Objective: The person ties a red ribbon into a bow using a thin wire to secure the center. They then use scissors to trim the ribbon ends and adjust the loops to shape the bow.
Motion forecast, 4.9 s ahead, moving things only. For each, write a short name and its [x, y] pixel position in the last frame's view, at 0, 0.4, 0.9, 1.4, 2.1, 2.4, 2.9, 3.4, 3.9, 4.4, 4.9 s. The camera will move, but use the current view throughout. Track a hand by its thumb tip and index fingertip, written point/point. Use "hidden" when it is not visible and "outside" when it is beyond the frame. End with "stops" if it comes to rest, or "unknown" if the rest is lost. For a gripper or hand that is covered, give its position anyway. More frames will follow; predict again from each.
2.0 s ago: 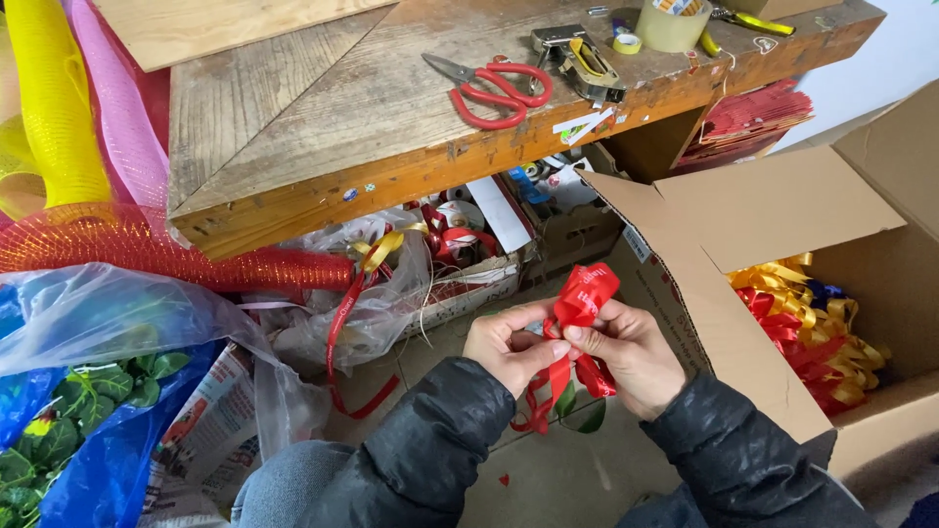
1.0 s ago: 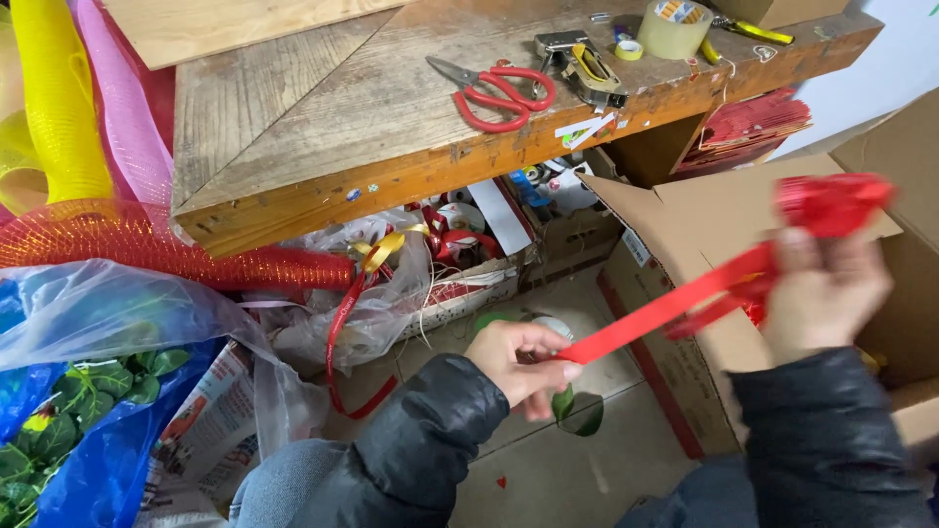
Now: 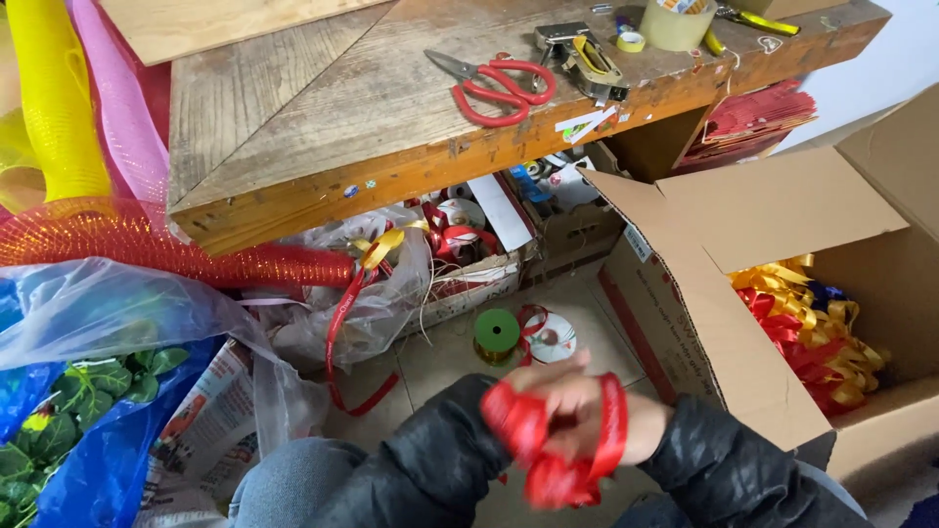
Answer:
red printed ribbon bow: [558, 437] [536, 358] [589, 324] [584, 333] [575, 332] [562, 337] [570, 344] [603, 350] [776, 339] [654, 361] [686, 362]
left hand: [577, 374]/[570, 404] [515, 308]/[527, 301] [537, 333]/[522, 303] [545, 342]/[540, 295] [548, 343]/[543, 301] [542, 347]/[542, 321] [554, 348]/[552, 304] [525, 321]/[527, 309] [512, 365]/[503, 343] [582, 340]/[583, 326] [562, 343]/[563, 305]
right hand: [537, 464]/[528, 456] [540, 384]/[533, 385] [581, 316]/[571, 307] [573, 325]/[562, 315] [571, 326]/[560, 307] [555, 329]/[550, 319] [557, 337]/[546, 323] [600, 351]/[595, 349] [663, 365]/[638, 310] [644, 380]/[630, 374] [675, 379]/[664, 367]

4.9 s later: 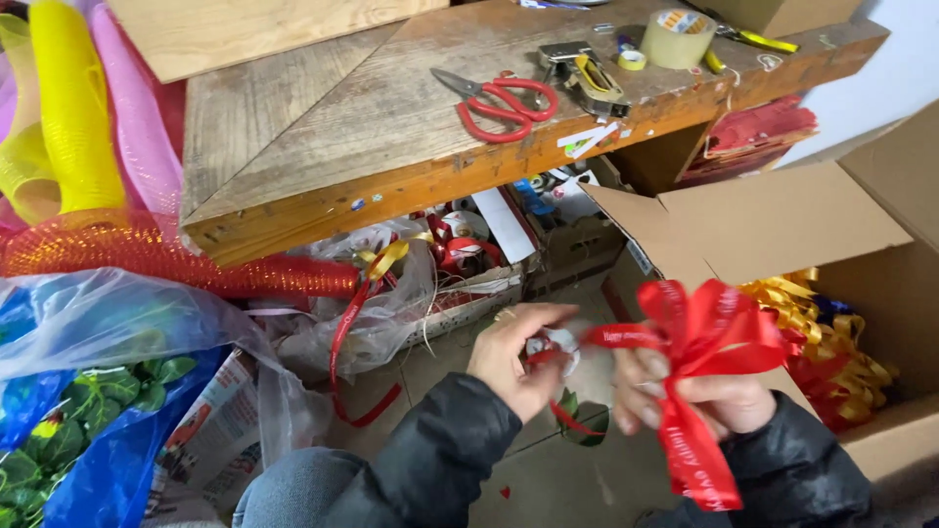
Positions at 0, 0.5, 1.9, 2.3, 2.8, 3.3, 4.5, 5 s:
red printed ribbon bow: [693, 374] [662, 379] [601, 354] [590, 352] [593, 356] [587, 359] [678, 285] [641, 319]
left hand: [569, 354]/[570, 316] [596, 374]/[602, 339] [561, 368]/[568, 323] [560, 366]/[564, 322] [573, 368]/[565, 313] [570, 375]/[565, 313] [567, 389]/[563, 386] [543, 405]/[561, 418]
right hand: [681, 390]/[671, 379] [647, 392]/[639, 386] [602, 362]/[589, 346] [583, 352]/[576, 346] [577, 357]/[577, 342] [570, 357]/[556, 342] [671, 287]/[672, 273] [689, 322]/[686, 326]

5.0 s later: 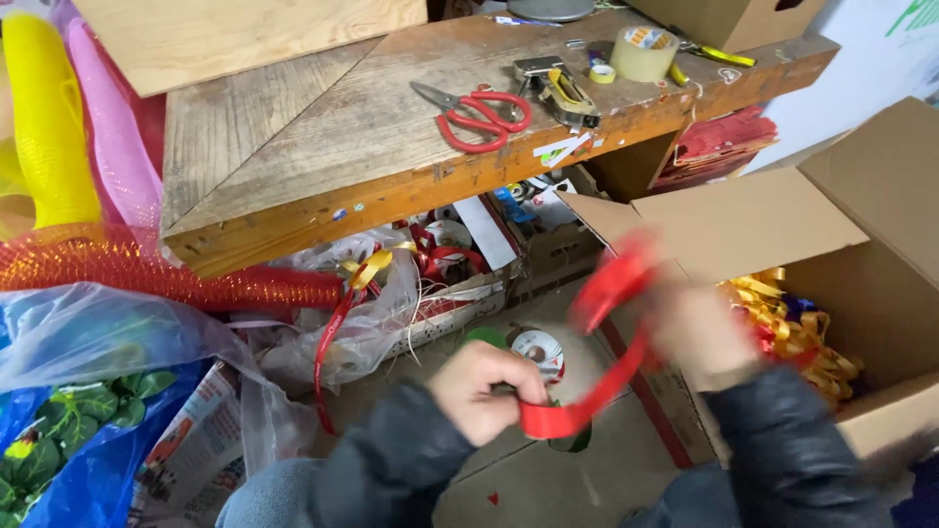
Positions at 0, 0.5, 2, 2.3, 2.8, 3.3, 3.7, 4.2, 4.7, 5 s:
red printed ribbon bow: [616, 315] [536, 428] [518, 384] [551, 355] [562, 351] [557, 354] [549, 352] [553, 366] [548, 353] [543, 356]
left hand: [525, 401]/[542, 412] [512, 352]/[490, 376] [494, 322]/[484, 300] [518, 342]/[505, 318] [532, 359]/[520, 312] [539, 365]/[531, 317] [538, 360]/[537, 328] [545, 356]/[550, 337] [543, 356]/[525, 342] [546, 359]/[530, 356]
right hand: [661, 317]/[659, 322] [521, 455]/[517, 458] [508, 385]/[507, 370] [541, 350]/[533, 331] [555, 346]/[545, 331] [552, 347]/[541, 328] [543, 346]/[537, 332] [527, 355]/[524, 342] [524, 349]/[529, 336] [537, 355]/[533, 341]

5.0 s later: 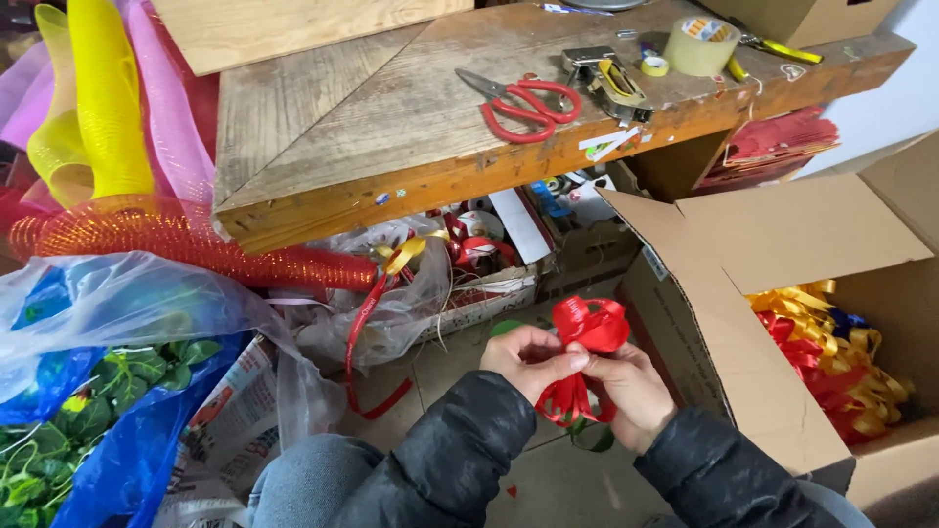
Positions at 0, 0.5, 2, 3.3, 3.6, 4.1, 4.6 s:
red printed ribbon bow: [580, 353] [575, 351] [411, 311] [430, 281] [400, 269] [369, 261] [387, 264]
red-handled scissors: [518, 104] [518, 104] [518, 104] [518, 104] [508, 94] [538, 103] [558, 413]
left hand: [584, 356]/[566, 352] [570, 353]/[562, 344] [412, 319]/[410, 309] [427, 286]/[425, 273] [395, 277]/[395, 264] [368, 267]/[361, 265] [383, 273]/[376, 275]
right hand: [573, 352]/[569, 337] [579, 344]/[566, 332] [480, 366]/[478, 364] [507, 298]/[498, 285] [524, 108]/[528, 100] [534, 154]/[541, 124] [579, 427]/[547, 425]

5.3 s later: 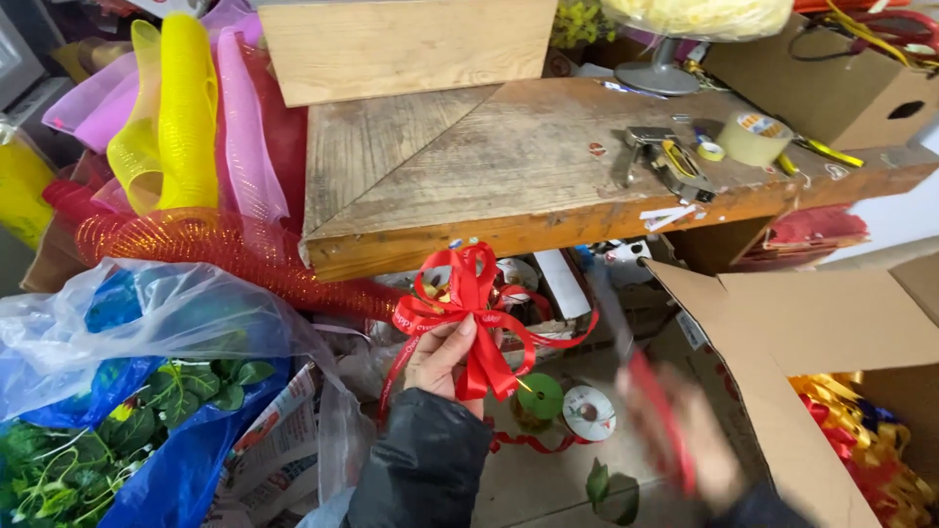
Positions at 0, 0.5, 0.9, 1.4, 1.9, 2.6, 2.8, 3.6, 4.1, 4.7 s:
red printed ribbon bow: [471, 320] [481, 323] [539, 363] [598, 434] [594, 417] [578, 400] [592, 407] [576, 400] [572, 397] [598, 425]
red-handled scissors: [643, 381] [554, 166] [563, 177] stops
thin gold twist wire: [522, 384] hidden hidden hidden [586, 418] [598, 400] [586, 406] [580, 398] [589, 406] [608, 439]
left hand: [467, 328]/[464, 315] [478, 328]/[481, 315] [534, 364]/[538, 355] [588, 434]/[580, 421] [588, 417]/[581, 405] [573, 397]/[564, 391] [581, 403]/[573, 399] [567, 395]/[559, 393] [556, 391]/[542, 400] [587, 420]/[587, 414]
right hand: [621, 380]/[625, 394] [550, 184]/[564, 164] [604, 367]/[598, 361] [635, 434]/[632, 443] [631, 426]/[635, 436] [635, 417]/[622, 409] [608, 420]/[607, 424] [609, 426]/[605, 414] [609, 432]/[611, 410] [613, 428]/[604, 424]

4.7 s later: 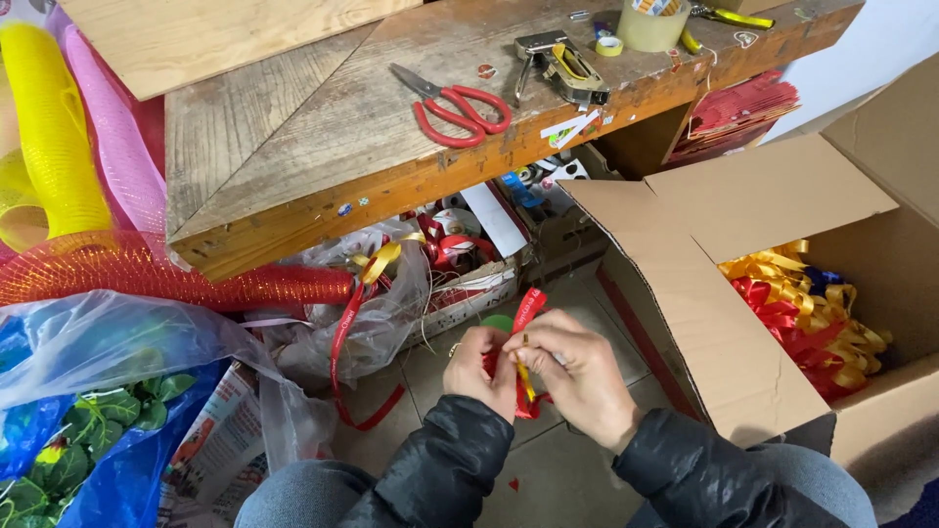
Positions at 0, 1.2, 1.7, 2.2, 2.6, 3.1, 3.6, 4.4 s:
red printed ribbon bow: [519, 352] [526, 369] [517, 361] [510, 362] [513, 360] [530, 380] [534, 368] [543, 369]
thin gold twist wire: [522, 364] [555, 314] [544, 322] [520, 322] [517, 313] [545, 330] [537, 306] [545, 312]
left hand: [508, 350]/[507, 344] [533, 339]/[519, 322] [504, 335]/[503, 317] [497, 334]/[501, 319] [499, 333]/[498, 318] [532, 348]/[520, 334] [532, 341]/[520, 326] [547, 361]/[531, 345]
right hand: [516, 354]/[507, 352] [556, 310]/[559, 324] [547, 327]/[539, 325] [533, 343]/[524, 341] [537, 346]/[529, 348] [540, 345]/[534, 348] [536, 325]/[532, 334] [546, 328]/[542, 336]

